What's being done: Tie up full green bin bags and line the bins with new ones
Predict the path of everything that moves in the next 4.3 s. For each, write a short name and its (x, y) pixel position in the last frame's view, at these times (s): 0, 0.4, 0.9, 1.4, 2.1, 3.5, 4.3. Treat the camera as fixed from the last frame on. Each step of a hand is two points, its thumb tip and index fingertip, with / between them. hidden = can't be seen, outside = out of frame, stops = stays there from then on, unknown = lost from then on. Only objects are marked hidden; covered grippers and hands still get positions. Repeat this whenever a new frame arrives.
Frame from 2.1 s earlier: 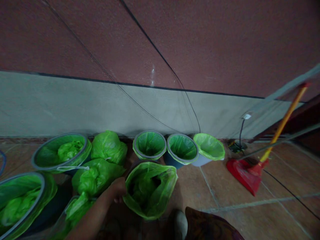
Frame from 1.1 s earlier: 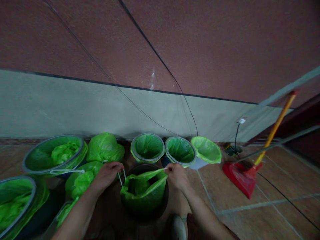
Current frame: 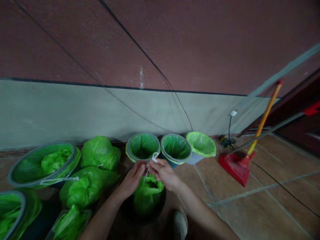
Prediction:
full green drawstring bin bag: (148, 194) (148, 197) (148, 200) (144, 196) (144, 200) (144, 195) (144, 197)
left hand: (146, 167)/(149, 170) (149, 173)/(149, 179) (156, 177)/(155, 188) (145, 179)/(148, 183) (144, 174)/(147, 175) (146, 166)/(145, 173) (146, 171)/(144, 173)
right hand: (148, 162)/(148, 169) (154, 155)/(151, 153) (147, 160)/(145, 158) (152, 178)/(151, 182) unknown

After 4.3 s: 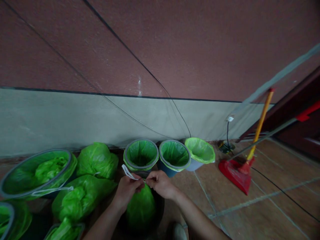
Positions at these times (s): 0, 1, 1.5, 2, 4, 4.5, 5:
full green drawstring bin bag: (141, 208) (143, 209) (142, 206) (144, 203) (98, 187) stops
empty green bin bag: (64, 231) (64, 231) (64, 231) (64, 231) (64, 231) outside outside
left hand: (143, 179)/(142, 182) (147, 181)/(146, 185) (133, 196)/(136, 186) (144, 189)/(144, 193) (62, 163)/(64, 164) (44, 169)/(52, 171) (44, 171)/(53, 168)
right hand: (147, 183)/(146, 186) (148, 182)/(148, 186) (155, 188)/(150, 188) (146, 202)/(142, 176) unknown

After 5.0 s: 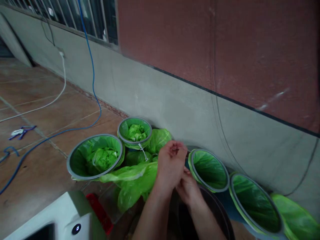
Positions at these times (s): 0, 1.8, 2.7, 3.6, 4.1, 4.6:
empty green bin bag: (138, 181) outside outside (286, 231) (281, 225) (292, 230)
left hand: (184, 146)/(184, 146) (214, 157)/(202, 149) (295, 234)/(289, 237) (228, 196)/(227, 192) (276, 215)/(260, 205) (264, 225)/(259, 226)
right hand: (176, 167)/(174, 165) outside outside/(317, 236) outside outside outside

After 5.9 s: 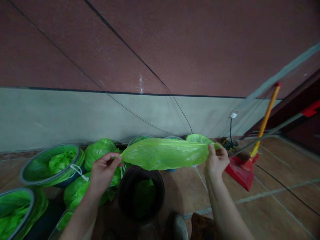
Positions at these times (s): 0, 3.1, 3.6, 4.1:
empty green bin bag: (164, 153) (163, 155) (161, 153) (152, 176)
crumpled spare green bin bag: (144, 196) hidden hidden (69, 221)
right hand: (211, 144)/(214, 144) (168, 154)/(173, 155) (165, 153)/(169, 153) (121, 232)/(121, 208)

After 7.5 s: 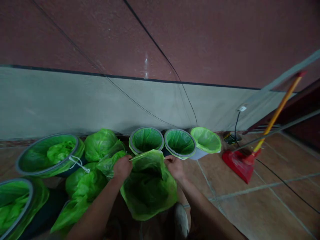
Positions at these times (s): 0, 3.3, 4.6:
left hand: (129, 160)/(131, 161) (120, 162)/(121, 164) (136, 163)/(134, 166)

